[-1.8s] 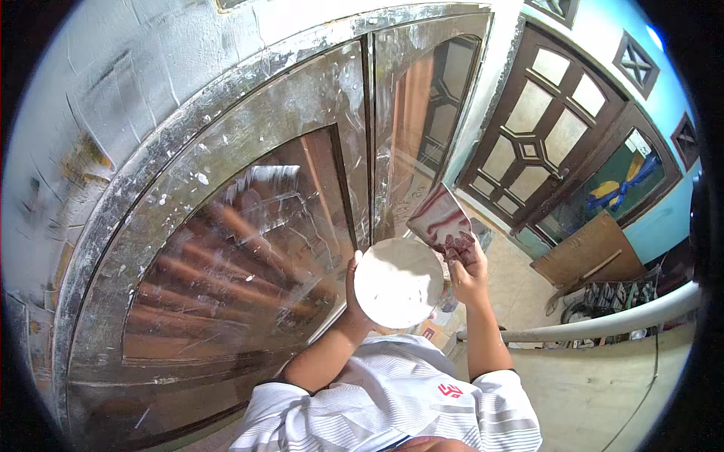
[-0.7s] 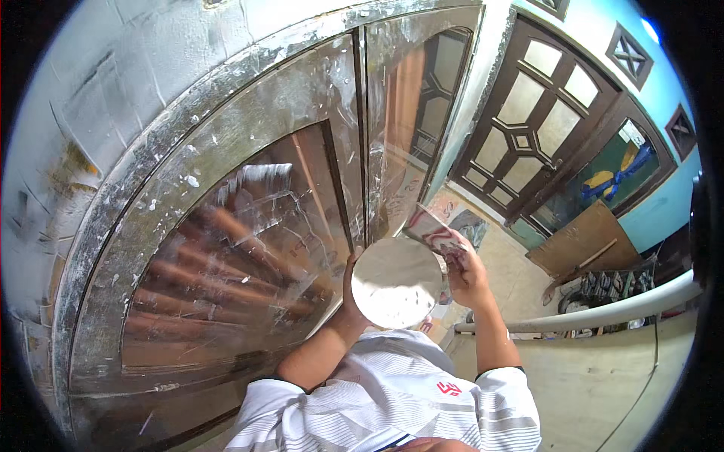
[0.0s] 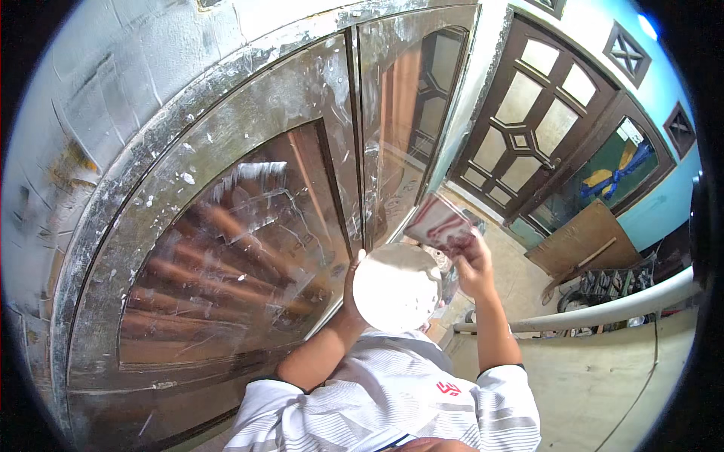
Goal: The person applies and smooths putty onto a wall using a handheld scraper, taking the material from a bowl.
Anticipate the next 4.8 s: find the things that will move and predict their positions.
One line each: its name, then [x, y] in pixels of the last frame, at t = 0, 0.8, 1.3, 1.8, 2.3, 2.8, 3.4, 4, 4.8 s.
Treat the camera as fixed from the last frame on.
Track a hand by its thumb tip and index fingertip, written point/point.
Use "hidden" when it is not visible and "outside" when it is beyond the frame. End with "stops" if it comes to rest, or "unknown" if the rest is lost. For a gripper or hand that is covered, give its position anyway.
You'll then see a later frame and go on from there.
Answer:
round bowl of white putty: [397, 288] [389, 286] [380, 286] [381, 285] [378, 283] [378, 279] [383, 268] stops
red plastic putty scraper: [439, 225] [447, 218] [438, 222] [435, 221] [427, 221] [431, 217] [430, 220] [439, 222] [428, 240]
left hand: [358, 247]/[414, 249] [345, 248]/[413, 254] [337, 251]/[401, 253] [339, 252]/[401, 252] [339, 254]/[385, 249] [340, 252]/[382, 246] [333, 239]/[385, 228] [337, 236]/[397, 232] [337, 238]/[390, 233]
right hand: [451, 257]/[454, 225] [457, 228]/[457, 224] [452, 226]/[461, 212] [453, 224]/[449, 222] [456, 220]/[442, 219] [447, 230]/[442, 216] [451, 246]/[449, 222] [454, 244]/[451, 225] [445, 248]/[435, 238]

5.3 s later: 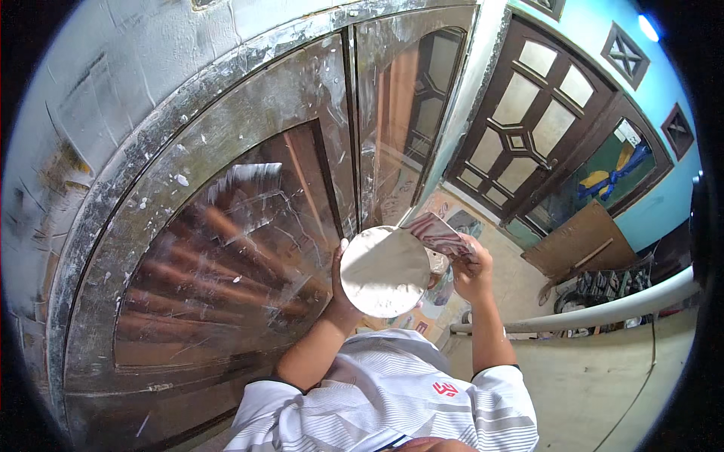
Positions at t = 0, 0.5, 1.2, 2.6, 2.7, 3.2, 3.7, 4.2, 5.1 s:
round bowl of white putty: [385, 271] [387, 271] [394, 273] [353, 265] [353, 265] [325, 259] [306, 270] [289, 288] [257, 310]
red plastic putty scraper: [437, 235] [430, 244] [436, 235] [421, 239] [412, 247] [351, 279] [331, 288] [310, 311] [236, 233]
left hand: [339, 242]/[382, 236] [342, 240]/[384, 233] [348, 240]/[398, 234] [299, 247]/[347, 228] [296, 249]/[342, 228] [266, 247]/[318, 220] [242, 259]/[294, 227] [227, 278]/[275, 246] [194, 308]/[236, 268]
right hand: [452, 257]/[450, 236] [447, 256]/[436, 242] [450, 255]/[442, 239] [446, 254]/[440, 234] [439, 261]/[427, 240] [380, 308]/[347, 288] [371, 314]/[324, 302] [359, 331]/[304, 323] [278, 231]/[265, 224]

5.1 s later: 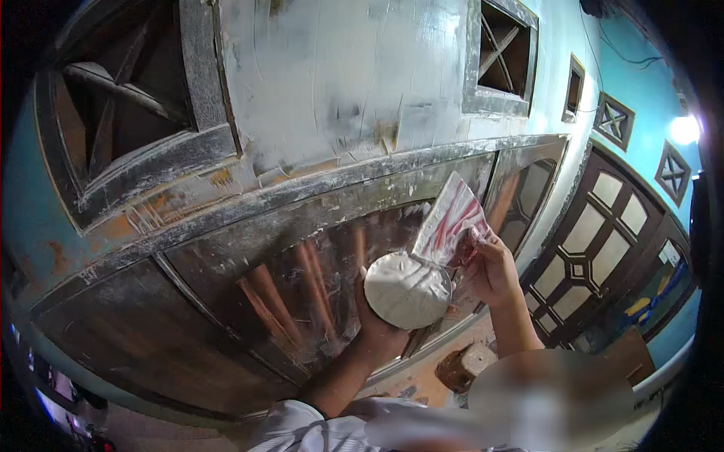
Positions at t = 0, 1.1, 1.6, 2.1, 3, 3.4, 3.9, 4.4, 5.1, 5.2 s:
round bowl of white putty: [407, 290] [312, 323] [275, 336] [271, 336] [289, 327] [292, 323] [296, 321] [317, 318] [303, 326] [304, 324]
red plastic putty scraper: [450, 224] hidden outside outside outside outside [288, 31] outside outside outside
left hand: [359, 272]/[405, 259] [254, 318]/[311, 281] [222, 341]/[259, 300] [225, 363]/[243, 334] [236, 333]/[272, 296] [237, 323]/[295, 286] [244, 326]/[283, 290] [265, 321]/[299, 291] [250, 327]/[301, 290] [252, 326]/[304, 290]
right hand: [476, 228]/[467, 224] outside [282, 7]/outside [283, 24]/outside [312, 24]/outside outside [287, 77]/[265, 33] [366, 52]/outside [310, 0]/outside outside

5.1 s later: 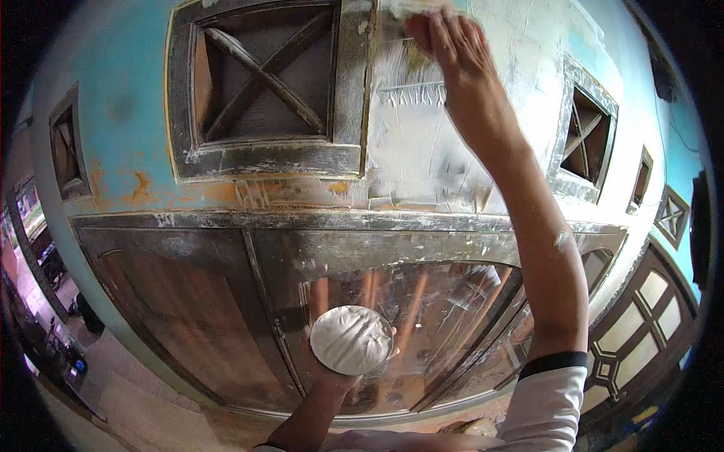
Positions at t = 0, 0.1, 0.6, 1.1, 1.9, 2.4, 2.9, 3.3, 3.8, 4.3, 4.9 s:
round bowl of white putty: [352, 340] [354, 339] [379, 342] [394, 352] [416, 353] [429, 351] [442, 347] [445, 346] [437, 339] [432, 340] [431, 329]
red plastic putty scraper: [428, 31] [431, 10] [488, 162] [458, 310] [479, 321] [496, 306] [460, 322] [448, 331] [439, 322] [438, 332] [430, 301]
left hand: [304, 324]/[362, 309] [306, 324]/[365, 310] [329, 322]/[383, 310] [352, 331]/[396, 324] [375, 330]/[427, 325] [390, 330]/[427, 323] [428, 330]/[433, 314] [414, 334]/[442, 313] [395, 329]/[430, 305] [391, 331]/[426, 307] [384, 319]/[415, 289]
right hand: [447, 64]/[423, 17] [456, 44]/outside [515, 182]/[507, 151] [495, 305]/[474, 285] [497, 322]/[500, 313] [507, 303]/[501, 297] [470, 315]/[462, 304] [457, 325]/[445, 312] [452, 321]/[433, 309] [451, 324]/[430, 312] [445, 286]/[425, 277]

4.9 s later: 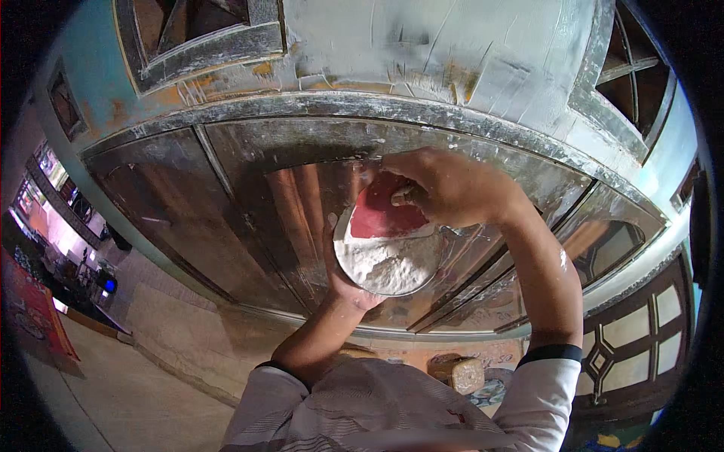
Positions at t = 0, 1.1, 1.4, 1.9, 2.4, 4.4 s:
round bowl of white putty: [387, 246] [340, 227] [337, 228] [336, 228] [334, 225] [295, 219]
red plastic putty scraper: [386, 210] [337, 201] [331, 195] [320, 203] [322, 212] hidden
left hand: [328, 224]/[378, 193] [307, 273]/[341, 176] [283, 212]/[339, 175] [287, 213]/[333, 174] [283, 219]/[333, 175] [253, 195]/[300, 177]
right hand: [408, 195]/[383, 180] [351, 193]/[334, 173] [350, 194]/[334, 170] [339, 189]/[324, 172] [335, 204]/[318, 186] unknown

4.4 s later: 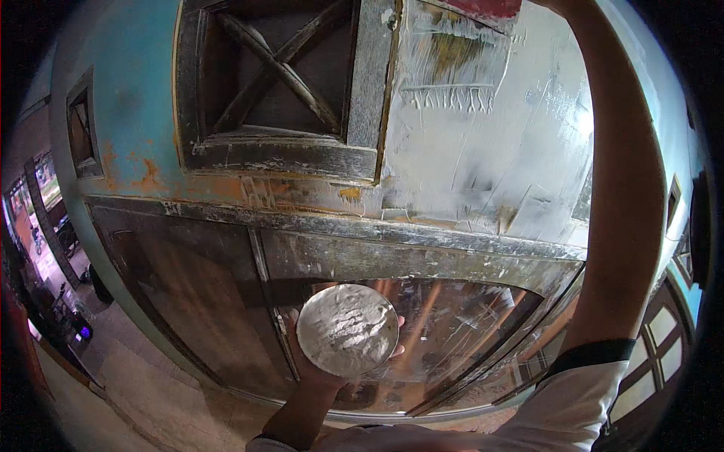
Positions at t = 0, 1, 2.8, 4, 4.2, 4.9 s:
round bowl of white putty: [347, 330] [339, 335] [333, 343] [333, 333] [338, 332] [341, 323]
red plastic putty scraper: [481, 6] [488, 9] [438, 108] [446, 58] [459, 23] outside
left hand: [303, 306]/[350, 292] [285, 318]/[337, 290] [274, 332]/[322, 308] [279, 327]/[319, 301] [276, 321]/[324, 293] [278, 315]/[334, 289]
right hand: outside outside [447, 77]/[428, 50] [483, 8]/outside [471, 4]/outside outside

